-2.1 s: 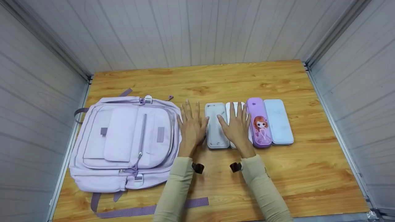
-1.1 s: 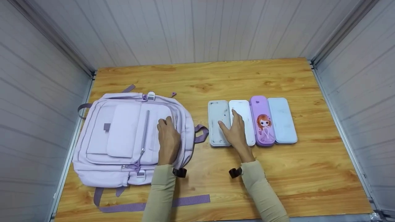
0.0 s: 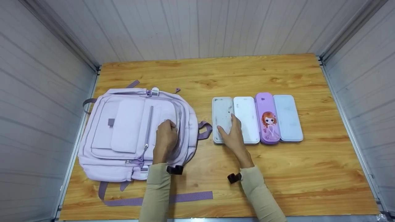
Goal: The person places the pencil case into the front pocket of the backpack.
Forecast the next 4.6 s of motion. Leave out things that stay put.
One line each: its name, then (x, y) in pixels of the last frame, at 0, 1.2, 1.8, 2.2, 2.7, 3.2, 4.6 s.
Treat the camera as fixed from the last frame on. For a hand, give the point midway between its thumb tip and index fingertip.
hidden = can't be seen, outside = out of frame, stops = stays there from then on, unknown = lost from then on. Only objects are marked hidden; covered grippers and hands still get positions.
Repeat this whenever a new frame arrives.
pale grey pencil case: (223, 119) (223, 121) (222, 121) (221, 120) (214, 115) (196, 115) (176, 124)
left hand: (172, 126) (159, 115) (146, 110) (141, 108) (138, 108) stops
right hand: (224, 119) (219, 132) (221, 132) (222, 132) (217, 127) (204, 127) (192, 130)

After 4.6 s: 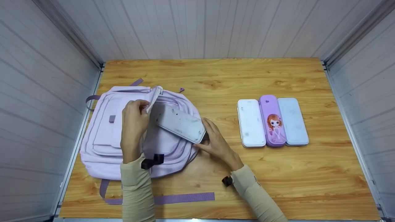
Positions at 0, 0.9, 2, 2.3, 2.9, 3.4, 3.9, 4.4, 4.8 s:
pale grey pencil case: (180, 123) (172, 117) (162, 114) (161, 113) stops
right hand: (196, 130) (189, 120) (171, 113) (168, 111) (164, 111) (163, 111) (163, 111) (182, 109) (208, 113)

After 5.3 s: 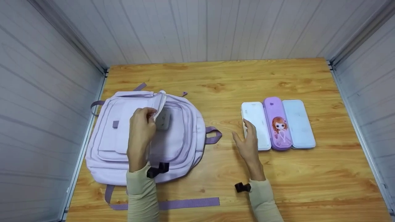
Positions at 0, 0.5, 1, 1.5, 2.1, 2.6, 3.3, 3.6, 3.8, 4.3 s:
white pencil case: (256, 126) (256, 126) (256, 126) (255, 126) (256, 125) (255, 125) (247, 121) (241, 119) (238, 118) (229, 119)
left hand: (151, 113) (150, 114) (150, 113) (150, 113) (150, 114) (150, 113) (149, 114) (147, 113) (145, 112) (140, 112)
right hand: (237, 125) (255, 141) (257, 142) (257, 142) (258, 142) (259, 141) (254, 137) (249, 135) (247, 135) (240, 135)

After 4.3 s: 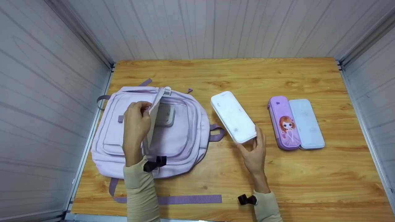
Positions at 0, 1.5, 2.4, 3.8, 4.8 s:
white pencil case: (234, 117) (190, 145) (181, 142) (166, 137) (160, 138)
left hand: (145, 107) (150, 108) (151, 108) stops
right hand: (244, 133) (209, 152) (202, 146) (181, 138) (165, 137)

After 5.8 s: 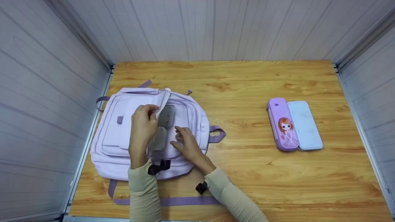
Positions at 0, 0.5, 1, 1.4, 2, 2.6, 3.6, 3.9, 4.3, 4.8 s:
purple cartoon girl pencil case: (283, 125) (283, 125) (283, 125) (283, 125) (282, 123) (282, 123) (275, 117) (264, 114) (252, 111) (231, 115)
right hand: (171, 133) (202, 124) (241, 126) (267, 130) (286, 137) (286, 139) (280, 133) (271, 130) (262, 125) (245, 125)

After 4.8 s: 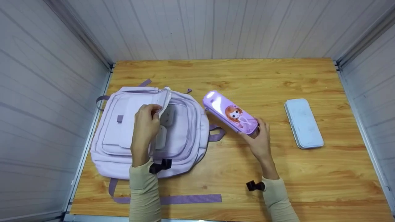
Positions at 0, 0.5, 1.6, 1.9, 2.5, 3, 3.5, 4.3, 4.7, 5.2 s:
purple cartoon girl pencil case: (230, 113) (208, 119) (184, 115) (182, 114) (179, 112) (177, 113) (177, 113) (175, 113) stops
left hand: (156, 109) (157, 110) (159, 109) (160, 108) (162, 108) (163, 109) (165, 109) (166, 109) (166, 109) (162, 108)
right hand: (245, 124) (224, 125) (200, 116) (196, 115) (188, 112) (178, 112) (176, 111) (171, 108) (171, 109) (180, 112)

